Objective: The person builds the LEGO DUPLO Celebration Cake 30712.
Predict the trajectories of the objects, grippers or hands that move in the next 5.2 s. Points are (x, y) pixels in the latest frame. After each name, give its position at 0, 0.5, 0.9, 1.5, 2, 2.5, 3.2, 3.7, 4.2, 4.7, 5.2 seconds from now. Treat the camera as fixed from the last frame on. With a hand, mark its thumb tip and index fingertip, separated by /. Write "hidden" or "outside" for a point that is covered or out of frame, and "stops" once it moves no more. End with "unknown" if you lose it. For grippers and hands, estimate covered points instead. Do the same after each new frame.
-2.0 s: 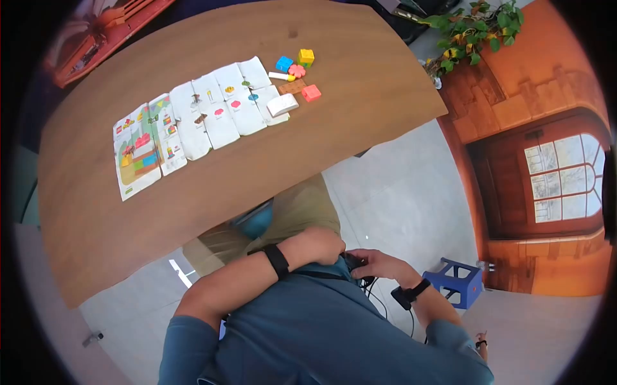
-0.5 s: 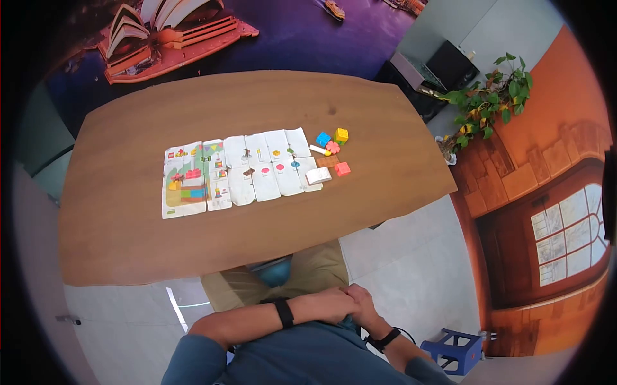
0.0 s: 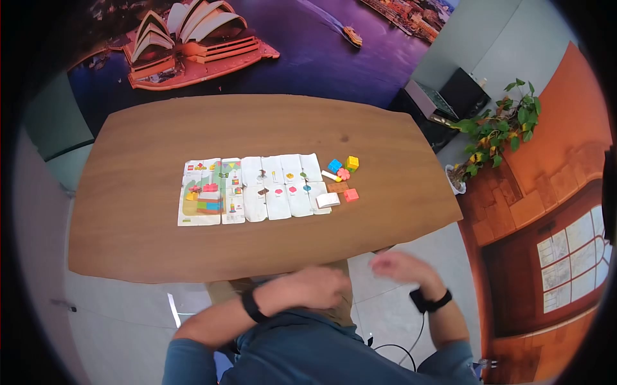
paper instruction sheet: (253, 190) (253, 190) (253, 190) (253, 190) (253, 190) (253, 190) (253, 190) (253, 190) (255, 190) (252, 190) (222, 194)
brown flat plate: (337, 187) (337, 187) (337, 187) (337, 187) (337, 187) (337, 187) (337, 187) (337, 187) (349, 184) (342, 200) (306, 217)
coral square brick: (351, 194) (351, 194) (351, 194) (351, 194) (351, 194) (351, 194) (351, 195) (366, 194) stops
left hand: (337, 295)/(346, 286) (225, 129)/(220, 133) (234, 128)/(228, 134) (231, 134)/(227, 139) (231, 135)/(227, 140) (231, 136)/(226, 139) (327, 208)/(323, 187) (333, 204)/(331, 190) (304, 220)/(303, 195) (278, 223)/(267, 194) (241, 229)/(232, 197)
right hand: (375, 270)/(370, 266) (354, 131)/(362, 139) (355, 133)/(360, 141) (350, 134)/(355, 140) (351, 136)/(355, 142) (349, 136)/(355, 140) (352, 199)/(350, 185) (365, 195)/(365, 184) (355, 190)/(356, 183) (348, 206)/(352, 199) (315, 224)/(314, 216)

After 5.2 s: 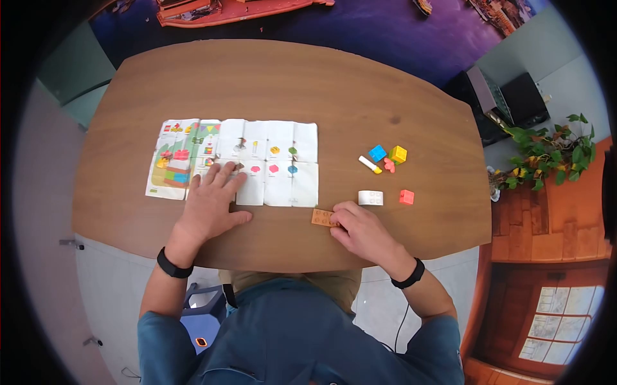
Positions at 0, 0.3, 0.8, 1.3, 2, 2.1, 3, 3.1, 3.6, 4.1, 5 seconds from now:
blue square brick: (377, 153) (377, 153) (377, 153) (377, 152) (318, 215) (316, 216) stops
coral square brick: (407, 196) (407, 196) (407, 196) (407, 196) (407, 196) (407, 196) (406, 197) (406, 199) (405, 207) (353, 230) (324, 219)
white curved brick with brown base: (370, 197) (369, 197) (383, 196) stops
left hand: (245, 214)/(240, 173) (282, 228)/(287, 198) (310, 224)/(314, 209) (304, 226)/(309, 208) (303, 221)/(308, 205) (303, 221)/(308, 206) (305, 224)/(310, 205) (304, 224)/(308, 206) (304, 224)/(310, 206) (305, 226)/(311, 207) (311, 228)/(311, 206)
right hand: (334, 226)/(335, 218) (366, 206)/(366, 196) (389, 174)/(389, 169) (377, 152)/(378, 146) (322, 224)/(320, 214) (322, 223)/(320, 215) (408, 203)/(411, 190) (400, 206)/(404, 191) (404, 212)/(408, 192) (354, 238)/(358, 218) (331, 229)/(329, 216)

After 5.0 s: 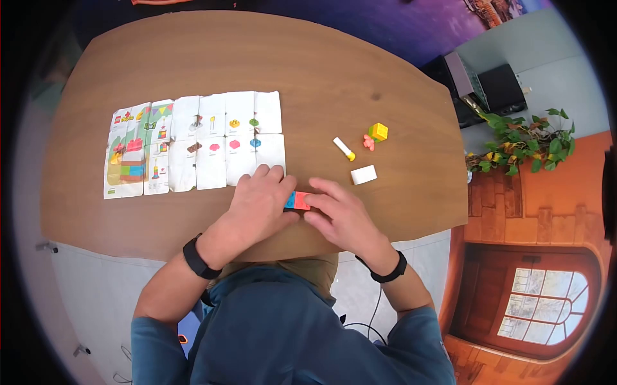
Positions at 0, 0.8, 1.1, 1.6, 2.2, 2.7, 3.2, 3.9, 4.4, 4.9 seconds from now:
coral square brick: (302, 200) (301, 203) (301, 202) (300, 203) (302, 206) (303, 207) (295, 215) hidden hidden (299, 195)
white curved brick with brown base: (363, 174) (348, 199) (334, 201) (327, 191) (329, 195) (323, 194) (297, 203) (297, 205) (298, 204) (300, 209)
left hand: (288, 211)/(288, 187) (281, 211)/(287, 188) (277, 212)/(286, 185) (276, 208)/(283, 190) (282, 211)/(286, 191) (280, 212)/(287, 191) (277, 211)/(279, 191) stops
right hand: (311, 211)/(309, 197) (358, 194)/(346, 186) (350, 195)/(325, 191) (328, 208)/(335, 176) (336, 200)/(333, 176) (330, 207)/(329, 179) (308, 217)/(302, 189) (308, 217)/(300, 193) (308, 215)/(303, 190) (311, 213)/(304, 197)

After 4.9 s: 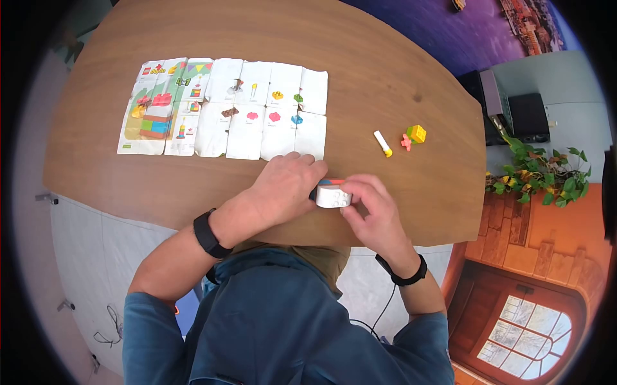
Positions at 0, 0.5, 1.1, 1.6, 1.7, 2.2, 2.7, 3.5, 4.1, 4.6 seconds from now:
blue square brick: (325, 182) (326, 187) (328, 197) (329, 205) hidden hidden hidden hidden hidden hidden
coral square brick: (337, 182) (340, 181) (346, 192) (343, 205) (339, 202) hidden hidden hidden hidden hidden
white curved brick with brown base: (333, 196) (336, 199) (342, 204) (335, 188) (340, 187) (343, 192) (347, 194) (346, 194) (354, 197) (354, 197)
lime green square brick: (412, 135) (412, 135) (412, 135) (412, 135) (412, 135) (412, 135) (412, 135) (419, 166) (373, 189) (367, 185)
yellow square brick: (417, 134) (417, 134) (417, 134) (417, 134) (417, 134) (417, 134) (417, 134) (428, 164) (386, 185) (382, 186)
left hand: (311, 196)/(315, 175) (329, 209)/(319, 178) (321, 220)/(327, 190) (328, 204)/(332, 179) (331, 205)/(338, 176) (331, 201)/(338, 178) (333, 201)/(337, 180) (331, 204)/(335, 178) (372, 207)/(381, 172) (363, 201)/(373, 169)
right hand: (346, 202)/(343, 185) (348, 205)/(348, 191) (346, 210)/(338, 184) (359, 185)/(348, 167) (347, 200)/(344, 174) (346, 204)/(351, 177) (416, 159)/(418, 143) (428, 167)/(430, 147) (387, 194)/(381, 167) (376, 203)/(381, 168)

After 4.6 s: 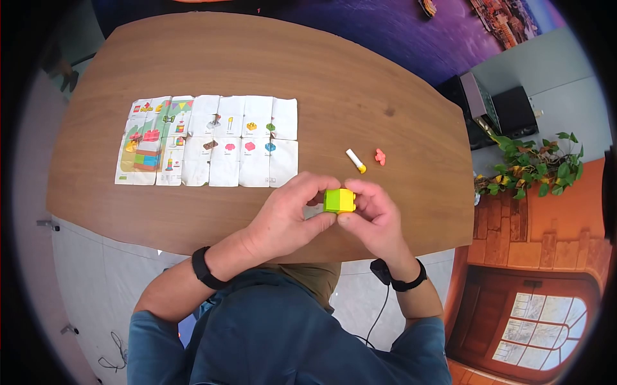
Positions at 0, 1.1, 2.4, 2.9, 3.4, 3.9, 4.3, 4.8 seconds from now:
white curved brick with brown base: (319, 212) (319, 212) (306, 207) (305, 208) (317, 207) stops
lime green square brick: (332, 200) (335, 201) (317, 208) (315, 208) (345, 192) (325, 193) (330, 202) (347, 204)
yellow square brick: (347, 200) (349, 201) (328, 208) (326, 209) (359, 190) (361, 190) (357, 198) hidden
left hand: (330, 216)/(335, 185) (317, 221)/(318, 183) (306, 217)/(312, 197) (314, 219)/(314, 199) (323, 213)/(324, 184) (324, 205)/(332, 174) (331, 216)/(333, 169) (326, 221)/(337, 183)
right hand: (343, 216)/(344, 183) (346, 215)/(348, 179) (330, 220)/(320, 190) (328, 220)/(318, 191) (354, 201)/(355, 170) (358, 200)/(358, 177) (356, 209)/(359, 183) (352, 212)/(352, 192)

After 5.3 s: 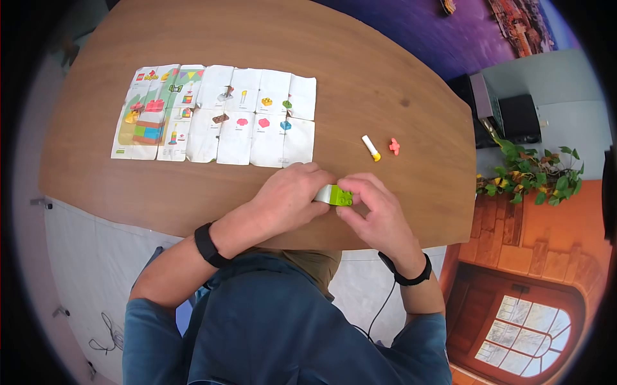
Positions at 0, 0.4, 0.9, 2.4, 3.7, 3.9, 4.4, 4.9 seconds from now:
lime green square brick: (340, 195) (340, 196) (339, 193) (339, 191) (337, 193) (335, 191) (333, 190) (330, 186)
yellow square brick: hidden hidden (372, 190) (387, 229) (351, 188) (348, 191) (345, 191) (342, 188)
left hand: (324, 202)/(330, 180) (326, 204)/(332, 179) (325, 201)/(334, 177) (326, 201)/(334, 176) (324, 197)/(333, 177) (324, 199)/(331, 178) (337, 203)/(340, 172) (338, 202)/(343, 172)
right hand: (342, 206)/(341, 180) (348, 212)/(344, 184) (371, 195)/(372, 177) (395, 234)/(387, 201) (353, 202)/(354, 174) (351, 203)/(350, 177) (352, 203)/(353, 177) (399, 163)/(399, 153)

